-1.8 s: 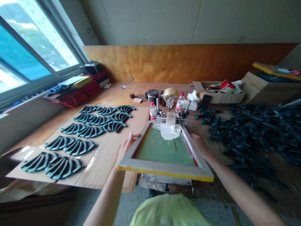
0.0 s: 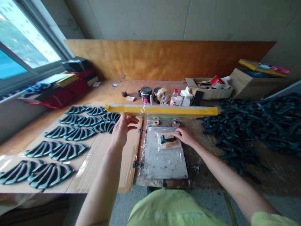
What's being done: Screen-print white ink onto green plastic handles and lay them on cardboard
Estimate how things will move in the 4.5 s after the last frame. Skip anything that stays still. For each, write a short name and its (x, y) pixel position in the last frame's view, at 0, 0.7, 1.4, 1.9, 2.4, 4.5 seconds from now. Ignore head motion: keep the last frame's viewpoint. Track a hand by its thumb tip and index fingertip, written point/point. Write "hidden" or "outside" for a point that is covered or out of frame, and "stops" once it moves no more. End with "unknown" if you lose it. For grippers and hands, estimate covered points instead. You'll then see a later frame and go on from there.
screen-printing frame with green mesh: (161, 113) (141, 109) (158, 109) (160, 151) (160, 152) (147, 108)
small ink squeegee: hidden hidden hidden (164, 120) (168, 139) hidden
green plastic handle: (168, 140) (151, 146) (126, 155) stops
green plastic handle: hidden hidden (166, 140) hidden hidden (119, 161)
right hand: (176, 133)/(176, 132) (217, 154)/(213, 155) (168, 142)/(164, 141) (172, 123)/(170, 116) (173, 139)/(169, 142) (215, 145)/(208, 137)

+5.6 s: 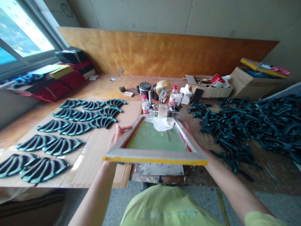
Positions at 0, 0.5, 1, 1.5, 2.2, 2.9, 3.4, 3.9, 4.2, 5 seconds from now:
screen-printing frame with green mesh: (158, 138) (157, 147) (157, 147) (157, 147) (160, 116) (157, 105) (157, 105) (157, 133) (157, 147) (156, 148)
small ink squeegee: (163, 112) (162, 121) (161, 137) (163, 141) hidden hidden hidden (163, 110) (162, 117) (163, 130)
green plastic handle: hidden hidden hidden hidden (165, 137) (107, 168) (113, 161) stops
left hand: (121, 127)/(131, 129) (137, 147)/(135, 142) (137, 147)/(136, 143) (137, 147)/(136, 144) (119, 111)/(131, 113) (110, 164)/(116, 170) (119, 136)/(120, 142) (118, 124)/(130, 125) (136, 148)/(132, 142) (136, 149)/(135, 145)

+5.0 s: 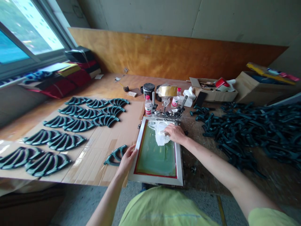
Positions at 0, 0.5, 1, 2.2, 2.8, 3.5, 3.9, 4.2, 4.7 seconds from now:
screen-printing frame with green mesh: (158, 149) (157, 150) (162, 107) (150, 106) (159, 139) (158, 149) (158, 149) (158, 150) (161, 106)
small ink squeegee: (166, 132) (165, 118) hidden hidden (166, 113) (169, 137) (167, 141) (164, 119) hidden
green plastic handle: hidden hidden (167, 138) (114, 166) (112, 167) (107, 169) stops
green plastic handle: hidden hidden hidden (188, 134) hidden hidden hidden hidden (167, 139)
left hand: (137, 150)/(137, 146) (134, 144)/(135, 140) (127, 113)/(135, 114) (119, 143)/(118, 149) (124, 129)/(132, 130) (137, 150)/(136, 145) (137, 150)/(136, 145) (132, 144)/(133, 139) (128, 111)/(135, 112)
right hand: (169, 135)/(167, 136) (167, 121)/(163, 110) (170, 140)/(171, 136) (192, 139)/(190, 134) (178, 134)/(175, 131) (171, 139)/(169, 141) (169, 140)/(165, 142) (166, 120)/(162, 110) (171, 138)/(172, 134)

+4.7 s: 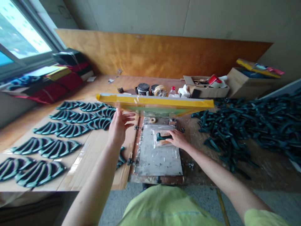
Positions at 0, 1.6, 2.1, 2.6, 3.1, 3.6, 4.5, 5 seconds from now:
screen-printing frame with green mesh: (155, 105) (163, 107) (163, 107) (163, 107) (163, 107) (163, 107) (163, 107) (155, 139)
green plastic handle: (122, 155) (122, 155) (122, 155) (122, 155) (122, 155) (119, 152) (108, 143) (101, 137)
green plastic handle: (119, 160) (119, 160) (119, 160) (119, 160) (119, 160) (114, 155) (97, 137) (97, 137)
green plastic handle: (110, 164) (110, 164) (110, 164) (110, 164) (110, 164) (109, 157) (92, 137) (92, 137)
green plastic handle: (101, 172) (101, 172) (101, 172) (90, 183) (98, 175) (97, 163) (87, 137) (87, 137)
green plastic handle: (163, 137) hidden (94, 183) (89, 190) (95, 183) (93, 172) (81, 139) (81, 139)
green plastic handle: hidden (161, 138) (159, 138) (159, 139) (159, 138) (157, 138) (155, 135) hidden
right hand: (168, 137)/(168, 133) (165, 140)/(162, 139) (165, 140)/(161, 139) (164, 141)/(162, 138) (164, 140)/(162, 138) (164, 141)/(161, 138) (160, 143)/(156, 134) unknown

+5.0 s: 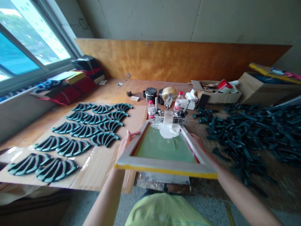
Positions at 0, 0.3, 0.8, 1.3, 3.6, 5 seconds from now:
screen-printing frame with green mesh: (165, 147) (163, 155) (162, 155) (163, 156) (163, 155) (167, 135)
small ink squeegee: (168, 117) (167, 125) (171, 143) (168, 133) (171, 121) (171, 121)
left hand: (129, 132)/(139, 134) (143, 150)/(141, 143) (143, 150)/(143, 146) (142, 150)/(142, 145) (141, 151)/(140, 145) (131, 121)/(139, 122)

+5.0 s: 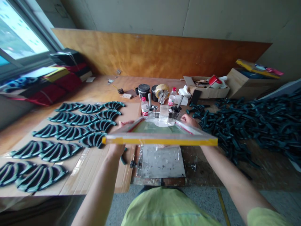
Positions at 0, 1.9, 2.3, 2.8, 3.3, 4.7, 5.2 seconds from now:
screen-printing frame with green mesh: (161, 131) (160, 146) (158, 150) (157, 151) (158, 152) (158, 110) (158, 110)
small ink squeegee: (164, 112) (164, 112) (164, 124) (162, 136) (162, 119) hidden hidden
green plastic handle: hidden hidden hidden hidden hidden (219, 142) (164, 139)
left hand: (123, 119)/(132, 119) (128, 139)/(134, 139) (137, 150)/(135, 145) (137, 151)/(136, 147) (132, 144)/(134, 141) (114, 158)/(111, 168) (127, 123)/(130, 127)
right hand: (179, 120)/(178, 119) (180, 128)/(177, 124) (165, 127)/(163, 125) (168, 138)/(165, 140) (165, 120)/(163, 110) (218, 145)/(216, 143) (169, 137)/(171, 136)

